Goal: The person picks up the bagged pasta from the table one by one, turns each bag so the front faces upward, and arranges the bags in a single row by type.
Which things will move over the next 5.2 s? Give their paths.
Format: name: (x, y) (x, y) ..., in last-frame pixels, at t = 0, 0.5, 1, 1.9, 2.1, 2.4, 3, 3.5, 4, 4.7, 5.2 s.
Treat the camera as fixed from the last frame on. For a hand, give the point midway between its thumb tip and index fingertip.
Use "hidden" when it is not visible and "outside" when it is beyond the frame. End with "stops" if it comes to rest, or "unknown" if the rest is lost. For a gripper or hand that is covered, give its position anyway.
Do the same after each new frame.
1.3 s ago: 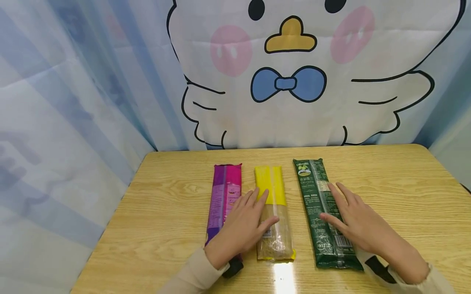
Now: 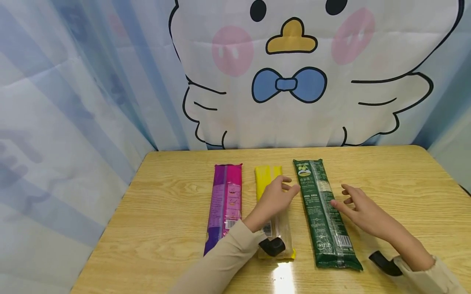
green and red Olivoilà spaghetti bag: (324, 212) (324, 212) (324, 212) (324, 212) (324, 209) (324, 209) (332, 205) stops
left hand: (297, 182) (302, 181) (303, 181) (306, 186) (306, 186) (307, 184) (311, 183) (318, 178) (318, 177) stops
right hand: (335, 192) (337, 196) (336, 199) (333, 204) (333, 205) (334, 203) (338, 198) (337, 198) (331, 198) (327, 196) (333, 195)

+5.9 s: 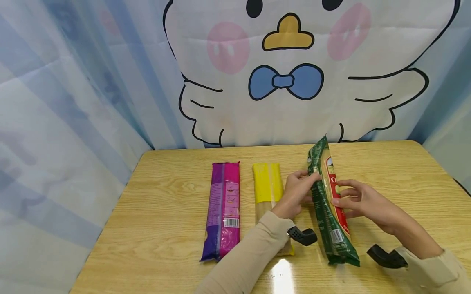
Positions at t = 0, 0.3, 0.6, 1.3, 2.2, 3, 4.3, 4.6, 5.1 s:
green and red Olivoilà spaghetti bag: (330, 199) (332, 198) (334, 197) (334, 197) (329, 198) (328, 197) (340, 196) stops
right hand: (333, 190) (336, 189) (338, 186) (338, 186) (329, 191) (336, 187) (345, 182) stops

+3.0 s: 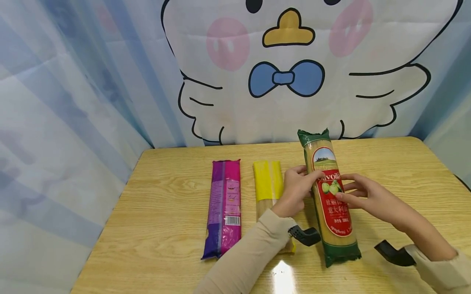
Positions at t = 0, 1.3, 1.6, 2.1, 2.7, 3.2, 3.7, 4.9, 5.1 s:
green and red Olivoilà spaghetti bag: (329, 194) (341, 194) (341, 193) (342, 193) (340, 197) (339, 198) stops
left hand: (321, 169) (323, 177) (323, 177) (324, 176) (323, 180) (322, 182) (320, 181) (290, 165) (282, 163)
right hand: (337, 184) (346, 180) (346, 179) (347, 179) (344, 182) (345, 184) (347, 184) (328, 172) (324, 173)

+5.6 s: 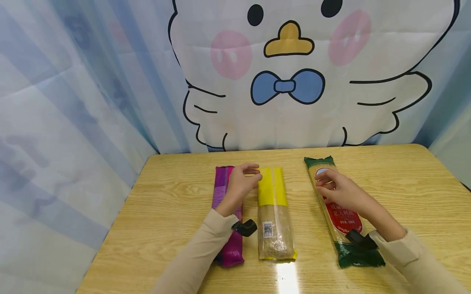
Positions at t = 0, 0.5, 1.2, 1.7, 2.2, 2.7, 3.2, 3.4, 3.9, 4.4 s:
yellow and clear spaghetti bag: (274, 212) (274, 212) (274, 212) (274, 212) (274, 212) (274, 212) (274, 210) (275, 209) (276, 204) (275, 201)
left hand: (263, 171) (256, 177) (254, 187) (259, 191) (260, 193) (263, 194) (263, 194) (263, 192) (265, 183) (272, 183)
right hand: (314, 183) (305, 188) (295, 192) (289, 198) (284, 203) (283, 203) (283, 200) (283, 199) (280, 192) (279, 191)

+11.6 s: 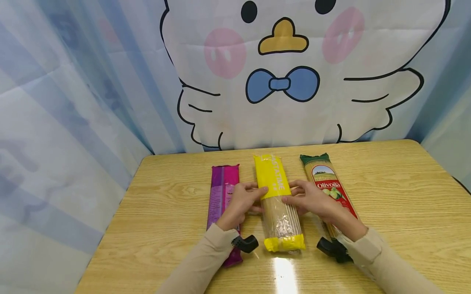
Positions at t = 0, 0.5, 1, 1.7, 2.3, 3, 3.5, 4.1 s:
left hand: (266, 185) (269, 188) (265, 186) (248, 180) (230, 180) (215, 185) (213, 189) (215, 194)
right hand: (285, 190) (285, 194) (286, 195) (275, 188) (259, 190) (246, 195) (240, 200) (237, 205)

